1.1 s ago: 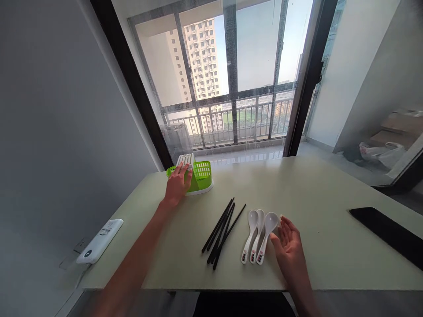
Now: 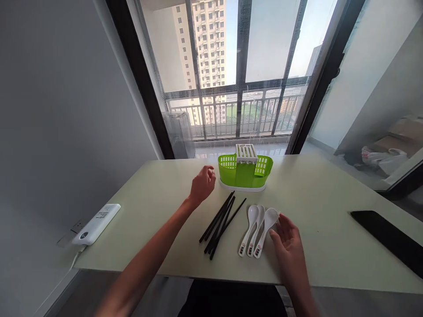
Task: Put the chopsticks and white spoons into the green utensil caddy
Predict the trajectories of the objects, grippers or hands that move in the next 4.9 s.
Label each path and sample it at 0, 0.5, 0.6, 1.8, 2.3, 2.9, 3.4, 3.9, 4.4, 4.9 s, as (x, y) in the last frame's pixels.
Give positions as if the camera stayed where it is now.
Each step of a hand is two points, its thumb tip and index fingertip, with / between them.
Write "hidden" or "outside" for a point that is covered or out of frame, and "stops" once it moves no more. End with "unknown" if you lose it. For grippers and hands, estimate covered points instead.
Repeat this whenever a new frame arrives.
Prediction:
pair of black chopsticks: (225, 227) (225, 227) (225, 227) (226, 227) (226, 228) (211, 188) (214, 176) (214, 177) (211, 181) (212, 184)
left hand: (213, 174)/(213, 170) (198, 186)/(200, 185) (200, 188)/(201, 187) (202, 197)/(205, 195) (202, 197)/(205, 195) (209, 195)/(216, 202) (207, 198)/(218, 204) (212, 198)/(219, 197) (215, 203)/(221, 202) (216, 204)/(220, 203)
right hand: (272, 228)/(280, 215) (269, 227)/(270, 220) (256, 226)/(256, 223) (224, 226)/(226, 213) (226, 223)/(226, 213) (208, 194)/(205, 195) (208, 187)/(204, 185) (208, 168)/(218, 142) (202, 168)/(207, 174) (203, 174)/(208, 178)

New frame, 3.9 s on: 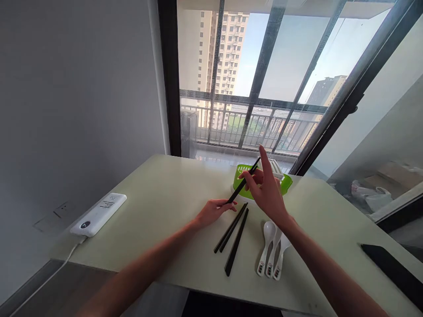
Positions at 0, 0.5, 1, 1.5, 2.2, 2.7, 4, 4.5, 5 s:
pair of black chopsticks: (243, 182) (238, 187) (236, 189) (235, 190) (262, 147) (251, 161) (254, 162) stops
pair of black chopsticks: (231, 229) (231, 229) (231, 229) (231, 229) (231, 229) (231, 229) (229, 231) (217, 219) (215, 206)
left hand: (233, 204)/(237, 204) (233, 209)/(237, 210) (233, 210)/(235, 210) (233, 210)/(235, 209) (227, 201)/(225, 196) (228, 203)/(228, 204) (239, 230)/(231, 220) (221, 220)/(220, 215) (221, 208)/(214, 206)
right hand: (247, 173)/(260, 148) (239, 171)/(239, 178) (235, 177)/(237, 183) (236, 180)/(241, 188) (269, 129)/(270, 138) (251, 149)/(254, 156) (275, 185)/(275, 180) (309, 248)/(309, 247) (307, 252)/(305, 248)

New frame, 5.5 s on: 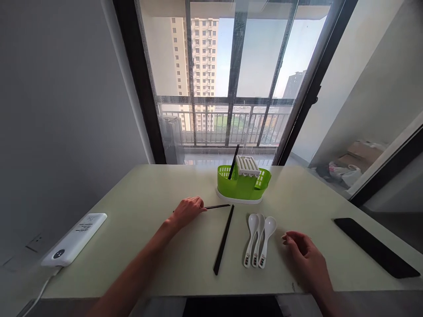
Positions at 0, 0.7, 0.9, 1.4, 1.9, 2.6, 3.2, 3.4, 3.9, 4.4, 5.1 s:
pair of black chopsticks: (202, 209) (210, 207) (209, 201) (203, 203) (210, 202) (218, 206) (192, 154) (209, 148) (227, 158) (231, 160) (231, 160)
pair of black chopsticks: (224, 240) (224, 240) (224, 240) (224, 240) (224, 240) (224, 240) (224, 240) (224, 240) (224, 240) (224, 240) (219, 219)
left hand: (207, 209)/(201, 210) (211, 208)/(209, 210) (211, 203)/(212, 207) (203, 191)/(205, 196) (210, 196)/(214, 198) (216, 202)/(223, 202) (191, 150)/(190, 151) (214, 147)/(210, 148) (231, 164)/(226, 160) (214, 163)/(211, 164) (213, 221)/(215, 227)
right hand: (288, 238)/(286, 235) (287, 238)/(286, 235) (287, 239)/(286, 236) (259, 235)/(257, 233) (218, 223)/(212, 231) (229, 228)/(222, 228) (289, 231)/(280, 225) (290, 232)/(283, 230) (287, 233)/(280, 234) stops

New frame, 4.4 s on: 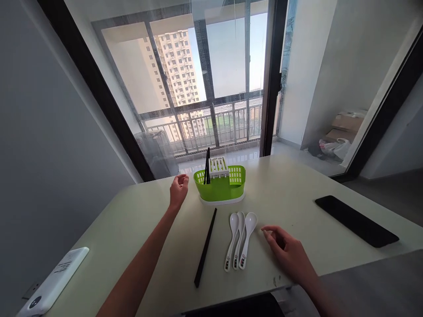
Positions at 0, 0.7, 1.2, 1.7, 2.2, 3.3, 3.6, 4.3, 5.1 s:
pair of black chopsticks: (206, 247) (198, 231) (193, 211) (196, 214) (165, 164) (199, 166) stops
white soup spoon: (232, 240) (232, 240) (232, 240) (232, 240) (232, 240) (232, 240) (232, 240) (232, 240) (218, 235)
left hand: (188, 175)/(188, 175) (195, 234)/(200, 239) (202, 213)/(201, 212) (205, 215)/(205, 213) (170, 161)/(171, 162) (205, 170)/(200, 169) (184, 167)/(184, 170) (216, 217)/(215, 221) (219, 236)/(216, 236)

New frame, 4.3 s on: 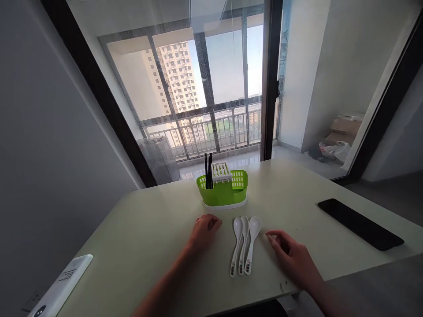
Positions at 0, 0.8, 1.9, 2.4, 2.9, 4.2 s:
white soup spoon: (237, 245) (223, 240) (192, 203) (198, 181) (207, 184) (209, 186)
left hand: (220, 221)/(219, 226) (224, 241)/(221, 241) (195, 199)/(195, 206) (198, 179)/(197, 178) (208, 183)/(207, 186) (246, 229)/(243, 215)

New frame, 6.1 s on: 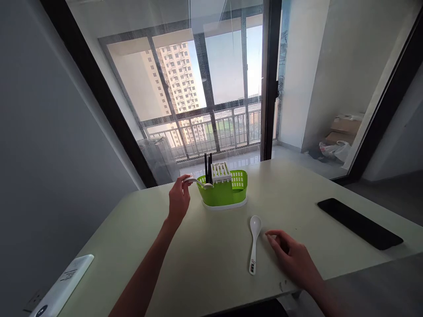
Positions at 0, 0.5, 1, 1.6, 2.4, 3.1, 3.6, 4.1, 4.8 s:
white soup spoon: (254, 242) (254, 242) (254, 242) (246, 245) (185, 163) (197, 180) (196, 184) stops
left hand: (189, 182)/(191, 177) (197, 190)/(203, 182) (256, 231)/(248, 214) (254, 232)/(253, 226) (179, 155)/(179, 154) (193, 177)/(198, 175) (193, 183)/(196, 177) (176, 211)/(179, 212) (173, 223)/(177, 222)
right hand: (269, 237)/(266, 238) (269, 237)/(267, 239) (269, 237)/(267, 238) (270, 238)/(269, 236) (270, 238)/(268, 238) (271, 239)/(269, 239) (271, 238)/(269, 239) (258, 227)/(255, 219) (243, 193)/(244, 186)

